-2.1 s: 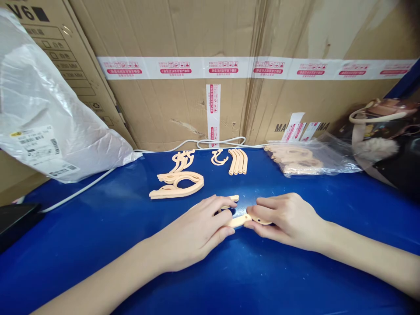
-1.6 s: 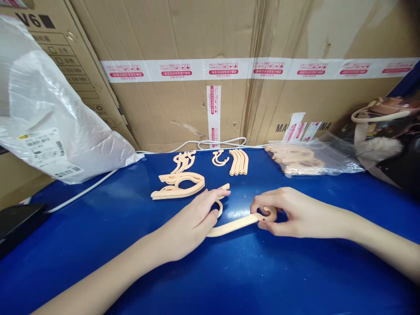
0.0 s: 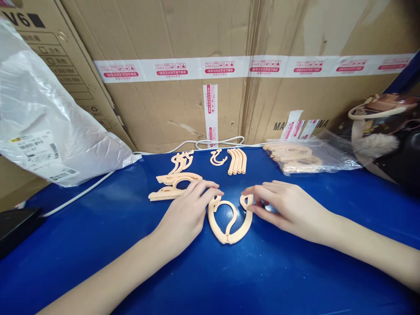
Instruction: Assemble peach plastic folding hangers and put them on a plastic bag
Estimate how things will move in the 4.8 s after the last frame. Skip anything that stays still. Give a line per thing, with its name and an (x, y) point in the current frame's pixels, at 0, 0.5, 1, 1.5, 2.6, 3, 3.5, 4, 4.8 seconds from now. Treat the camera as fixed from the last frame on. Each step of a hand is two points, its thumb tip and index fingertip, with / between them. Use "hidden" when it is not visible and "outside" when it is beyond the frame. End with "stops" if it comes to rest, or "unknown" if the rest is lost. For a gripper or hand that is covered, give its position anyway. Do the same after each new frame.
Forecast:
peach folding hanger: (230, 220) (232, 224) (233, 216) (233, 212) (215, 193) (178, 176) (180, 178) (181, 179) (176, 182)
left hand: (202, 202)/(224, 197) (214, 229)/(232, 193) (232, 237)/(233, 192) (236, 244)/(231, 190) (219, 214)/(218, 170) (181, 187)/(180, 162) (183, 191)/(181, 167) (184, 192)/(182, 168) (161, 164)/(162, 159)
right hand: (251, 207)/(246, 202) (253, 232)/(230, 204) (247, 206)/(252, 210) (247, 209)/(259, 218) (256, 187)/(244, 199) (245, 228)/(232, 198) unknown

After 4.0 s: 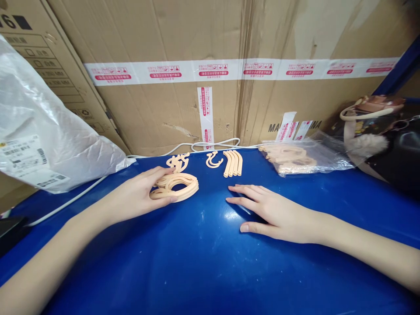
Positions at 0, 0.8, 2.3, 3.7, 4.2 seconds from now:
peach curved hanger arm: (236, 161) (236, 161) (236, 161) (250, 169) (229, 232)
peach curved hanger arm: (240, 160) (240, 160) (240, 160) (252, 165) (230, 225)
left hand: (178, 196)/(177, 171) (154, 168)/(156, 163) (166, 170)/(164, 150) (213, 233)/(223, 216) (223, 243)/(215, 228)
right hand: (241, 232)/(226, 201) (242, 232)/(226, 202) (240, 229)/(226, 198) (261, 174)/(261, 175) (240, 240)/(251, 234)

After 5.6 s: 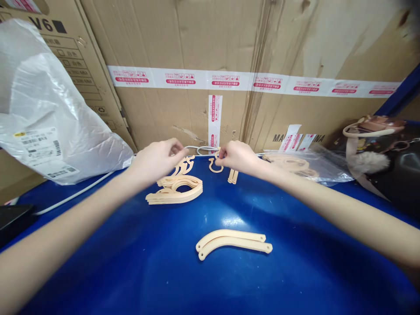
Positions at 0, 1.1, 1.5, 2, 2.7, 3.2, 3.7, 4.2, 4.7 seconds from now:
peach curved hanger arm: (233, 242) (233, 242) (233, 242) (233, 242) (241, 240) (248, 236) (251, 238) (229, 241) (211, 212)
peach hanger hook: (215, 164) (249, 198) (248, 198) (250, 202) (259, 210) (238, 190) (243, 184) (240, 190) (241, 195)
peach notched hanger end piece: (182, 164) (195, 156) (222, 198) stops
peach notched hanger end piece: (177, 165) (191, 154) (220, 195) stops
left hand: (191, 154)/(183, 158) (210, 157)/(206, 153) (230, 197)/(229, 192) (230, 186)/(227, 181) (223, 241)/(217, 239) (229, 238)/(225, 234) (228, 238)/(229, 239) (230, 203)/(221, 218) (225, 210)/(210, 224)
right hand: (217, 163)/(222, 163) (253, 209)/(260, 213) (248, 209)/(259, 212) (251, 199)/(256, 202) (246, 201)/(244, 203) (235, 202)/(235, 204) (238, 194)/(236, 198) (237, 201)/(227, 191) (239, 210)/(229, 198)

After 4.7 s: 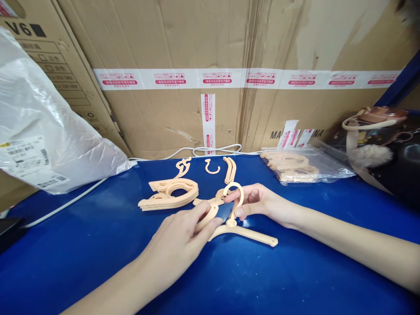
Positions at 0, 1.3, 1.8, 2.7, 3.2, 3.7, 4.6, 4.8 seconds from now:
peach curved hanger arm: (206, 218) (207, 222) (205, 227) (205, 224) (205, 225) (203, 224) (207, 235) (207, 235)
peach curved hanger arm: (243, 232) (243, 232) (243, 232) (243, 232) (243, 232) (243, 232) (236, 219) (246, 214)
peach hanger hook: (236, 199) (235, 192) (234, 195) (237, 195) (237, 194) (236, 195) (218, 185) (217, 185)
left hand: (219, 216)/(205, 231) (224, 226)/(232, 218) (221, 230)/(227, 222) (218, 228)/(227, 222) (219, 230)/(225, 222) (219, 230)/(226, 223) (230, 209)/(226, 217) (226, 206)/(223, 223)
right hand: (234, 215)/(224, 203) (233, 203)/(225, 181) (233, 207)/(221, 180) (236, 208)/(225, 174) (234, 206)/(225, 174) (233, 209)/(225, 178) (245, 220)/(237, 224) (245, 219)/(243, 220)

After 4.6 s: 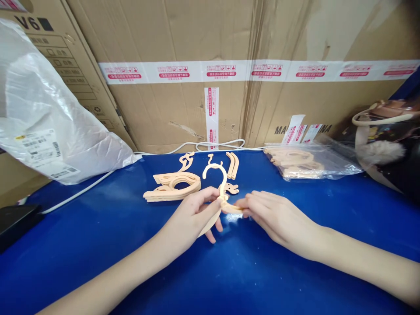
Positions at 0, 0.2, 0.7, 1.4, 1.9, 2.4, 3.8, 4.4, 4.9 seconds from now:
peach curved hanger arm: (208, 225) (208, 225) (199, 243) (205, 243) (197, 231) (198, 232) (247, 231) (248, 228) (248, 216)
peach curved hanger arm: (236, 210) (247, 206) (244, 212) (245, 222) (255, 209) (246, 201) (251, 197) (267, 192) (265, 179)
peach hanger hook: (219, 178) (218, 177) (225, 186) (226, 190) (241, 201) (239, 225) (246, 205) (261, 206) (260, 190)
peach notched hanger end piece: (216, 196) (216, 196) (216, 196) (216, 196) (216, 196) (216, 196) (222, 192) (224, 191) (215, 197)
left hand: (231, 201)/(227, 209) (227, 198)/(224, 214) (232, 201)/(240, 210) (233, 211)/(234, 233) (236, 231)/(225, 243) (242, 244)/(237, 234) (212, 208)/(225, 195) (213, 203)/(223, 192) (221, 200)/(212, 213)
right hand: (246, 212)/(238, 216) (246, 211)/(243, 213) (244, 218)/(241, 213) (246, 228)/(244, 229) (246, 227)/(252, 210) (248, 218)/(241, 209) (248, 232)/(254, 238) (251, 232)/(254, 234) (250, 222)/(239, 216)

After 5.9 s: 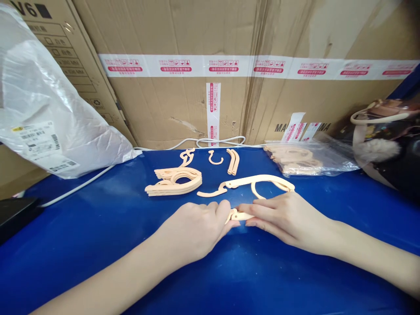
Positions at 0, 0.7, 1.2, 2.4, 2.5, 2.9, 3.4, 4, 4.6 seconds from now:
peach curved hanger arm: (249, 216) (248, 220) (246, 220) (258, 225) (260, 227) (255, 215) (256, 222) (253, 215) (247, 218)
peach curved hanger arm: (261, 179) (256, 188) (257, 187) (249, 174) (248, 174) (248, 181) (250, 175) (262, 166) (258, 171)
peach hanger hook: (257, 190) (252, 197) (252, 196) (243, 182) (242, 183) (246, 190) (248, 185) (257, 173) (252, 177)
peach notched hanger end piece: (230, 215) (227, 221) (227, 224) (229, 242) (234, 247) (217, 230) (200, 213) (228, 196) (238, 208)
left hand: (235, 220)/(220, 223) (233, 221)/(218, 227) (234, 223)/(221, 227) (238, 249)/(235, 242) (237, 253)/(236, 247) (230, 227)/(230, 227) (221, 234)/(224, 239) (210, 212)/(234, 211) (230, 222)/(230, 220)
right hand: (250, 221)/(236, 212) (245, 227)/(236, 228) (246, 226)/(240, 230) (257, 182)/(247, 181) (257, 183)/(246, 181) (260, 185)/(248, 188) (265, 183)/(251, 187) (270, 175)/(258, 175) (262, 182)/(254, 183)

